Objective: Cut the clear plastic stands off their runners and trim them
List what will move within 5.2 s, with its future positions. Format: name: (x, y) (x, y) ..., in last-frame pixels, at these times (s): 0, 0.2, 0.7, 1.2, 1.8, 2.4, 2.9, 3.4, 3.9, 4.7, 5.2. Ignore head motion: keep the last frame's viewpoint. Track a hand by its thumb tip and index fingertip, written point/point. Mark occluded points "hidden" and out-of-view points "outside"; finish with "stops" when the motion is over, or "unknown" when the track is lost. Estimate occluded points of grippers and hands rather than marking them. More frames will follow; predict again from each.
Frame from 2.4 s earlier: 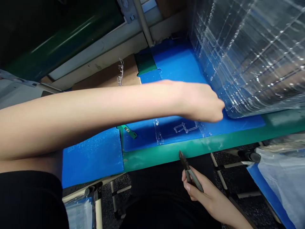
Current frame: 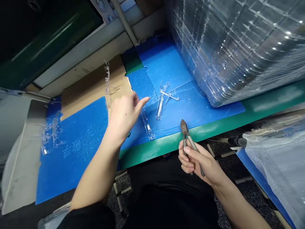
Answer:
grey-handled cutting pliers: (188, 140) (186, 142) (162, 159) (154, 165) (157, 163) (156, 165) (160, 169) (160, 173) (161, 177) (162, 176) (162, 175)
clear plastic stand: (146, 122) (145, 125) (123, 160) (120, 162) (124, 159) (126, 159) (122, 156) (130, 154) (133, 156) (134, 156) (136, 155)
left hand: (152, 103)/(141, 111) (149, 118)/(142, 125) (129, 145)/(133, 159) (124, 149)/(129, 164) (130, 147)/(133, 163) (128, 149)/(133, 166) (121, 150)/(131, 161) (127, 150)/(137, 164) (129, 151)/(138, 167) (131, 151)/(140, 166) (132, 151)/(142, 165)
right hand: (183, 146)/(181, 148) (179, 152)/(178, 153) (168, 162)/(155, 145) (163, 166)/(145, 152) (163, 165)/(149, 149) (167, 164)/(146, 152) (153, 181)/(149, 151) (157, 192)/(153, 159) (158, 194)/(152, 160) (160, 193)/(153, 160) (160, 193)/(153, 159)

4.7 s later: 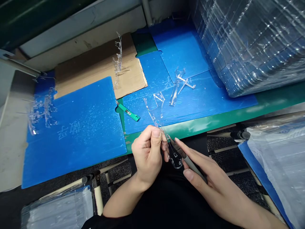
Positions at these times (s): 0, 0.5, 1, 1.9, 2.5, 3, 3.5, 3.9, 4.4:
grey-handled cutting pliers: (183, 156) (184, 155) (185, 152) (234, 117) (191, 60) (193, 67) stops
green utility knife: (128, 112) (128, 112) (128, 112) (128, 112) (128, 112) (128, 112) (128, 112) (128, 101) (139, 151)
clear plastic stand: (163, 132) (163, 131) (165, 130) (152, 97) stops
clear plastic stand: (175, 88) (175, 88) (175, 88) (175, 88) (175, 88) (173, 92) (80, 133) (99, 153) (115, 158)
clear plastic runner: (185, 82) (185, 82) (185, 82) (196, 81) hidden hidden hidden hidden hidden
left hand: (158, 127)/(165, 144) (159, 128)/(165, 143) (161, 123)/(164, 138) (190, 78)/(188, 81) unknown
right hand: (183, 172)/(176, 140) (184, 171)/(176, 139) (184, 165)/(177, 136) (223, 124)/(220, 110) (188, 72)/(196, 60) (170, 81)/(183, 78) (113, 126)/(126, 123) (121, 109)/(124, 107) (128, 159)/(127, 150)

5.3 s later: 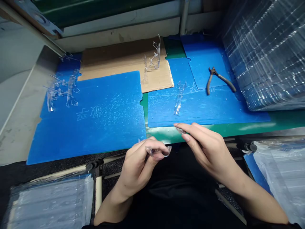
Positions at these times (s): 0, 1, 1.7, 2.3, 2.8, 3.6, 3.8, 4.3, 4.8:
green utility knife: (182, 131) (174, 151) (175, 157) (176, 154) (192, 142) (198, 154) (194, 156) (184, 158) (185, 157)
clear plastic stand: (158, 151) (165, 159) (168, 159) (169, 156) (149, 132) (167, 142) (165, 146) (157, 150) (159, 151)
left hand: (163, 151)/(167, 151) (158, 155)/(168, 163) (163, 155)/(171, 164) (165, 156)/(171, 164) (147, 125)/(134, 111) (169, 147)/(173, 137) (167, 149)/(171, 145) (167, 156)/(166, 149) (170, 156)/(167, 151)
right hand: (183, 136)/(174, 127) (178, 155)/(166, 138) (178, 161)/(170, 138) (179, 157)/(174, 131) (179, 142)/(176, 136) (181, 148)/(177, 147) (179, 153)/(177, 142) (185, 163)/(182, 167) (186, 161)/(184, 164)

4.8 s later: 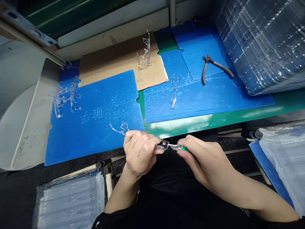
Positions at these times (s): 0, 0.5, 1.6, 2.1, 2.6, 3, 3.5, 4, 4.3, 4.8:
green utility knife: (180, 148) (206, 130) outside outside (293, 132) (200, 120) (184, 139) (188, 134) (191, 127) (181, 148)
clear plastic stand: (174, 92) (174, 92) (174, 92) (174, 92) (178, 84) (171, 121) (163, 137) (165, 141) (169, 147) (171, 149)
clear plastic stand: (155, 144) (170, 144) outside hidden hidden hidden hidden hidden hidden hidden
left hand: (162, 147)/(161, 143) (206, 181)/(188, 170) (224, 161)/(244, 168) (161, 90)/(156, 92) (185, 84)/(182, 84) (168, 126)/(175, 121) (166, 139)/(167, 136) (171, 143)/(170, 140) (163, 148)/(174, 150) (168, 147)/(178, 156)
right hand: (179, 150)/(178, 154) (188, 131)/(187, 125) outside unknown

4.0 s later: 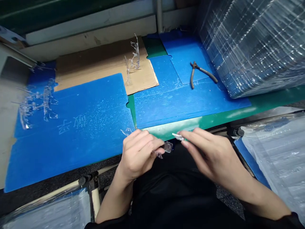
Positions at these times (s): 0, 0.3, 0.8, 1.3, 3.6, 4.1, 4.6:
green utility knife: (181, 138) (184, 130) (177, 153) (178, 156) (119, 156) (158, 86) (178, 81)
clear plastic stand: (160, 147) (164, 153) (166, 154) (168, 157) hidden hidden hidden
clear plastic stand: (127, 70) (127, 70) (127, 70) (127, 70) (127, 70) (127, 70) (131, 61)
clear plastic stand: (137, 52) (137, 52) (137, 52) (137, 52) (137, 52) (137, 52) (155, 35)
clear plastic runner: (132, 62) (132, 62) (132, 62) (132, 62) (132, 62) (132, 62) (142, 46)
clear plastic stand pair on runner: hidden hidden hidden hidden hidden (119, 34) (132, 34)
left hand: (166, 149)/(164, 146) (158, 156)/(169, 156) (163, 154)/(173, 161) (167, 159)/(174, 165) outside unknown
right hand: (184, 141)/(177, 135) (185, 137)/(175, 125) (183, 157)/(170, 139) (184, 159)/(171, 141) (115, 163)/(122, 154) (160, 93)/(156, 86) (185, 74)/(193, 64)

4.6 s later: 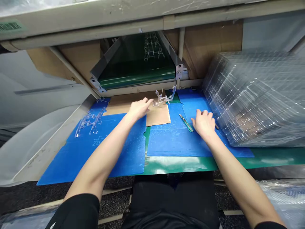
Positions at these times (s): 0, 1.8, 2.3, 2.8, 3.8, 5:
grey-handled cutting pliers: (215, 125) hidden (173, 135) (196, 145) (167, 173) (172, 167)
clear plastic stand: (155, 104) (119, 115) (140, 140) (150, 145) (156, 153) (164, 154)
clear plastic stand: (173, 94) (119, 99) (160, 132) (171, 134) (186, 148) (192, 151)
clear plastic runner: (164, 100) (118, 105) (152, 142) (161, 142) (171, 151) (177, 150)
clear plastic stand pair on runner: (160, 95) hidden (125, 114) stops
left hand: (150, 109)/(152, 103) (111, 108)/(111, 114) (134, 132)/(135, 136) (152, 145)/(151, 151) (156, 150)/(156, 160) (166, 149)/(163, 160)

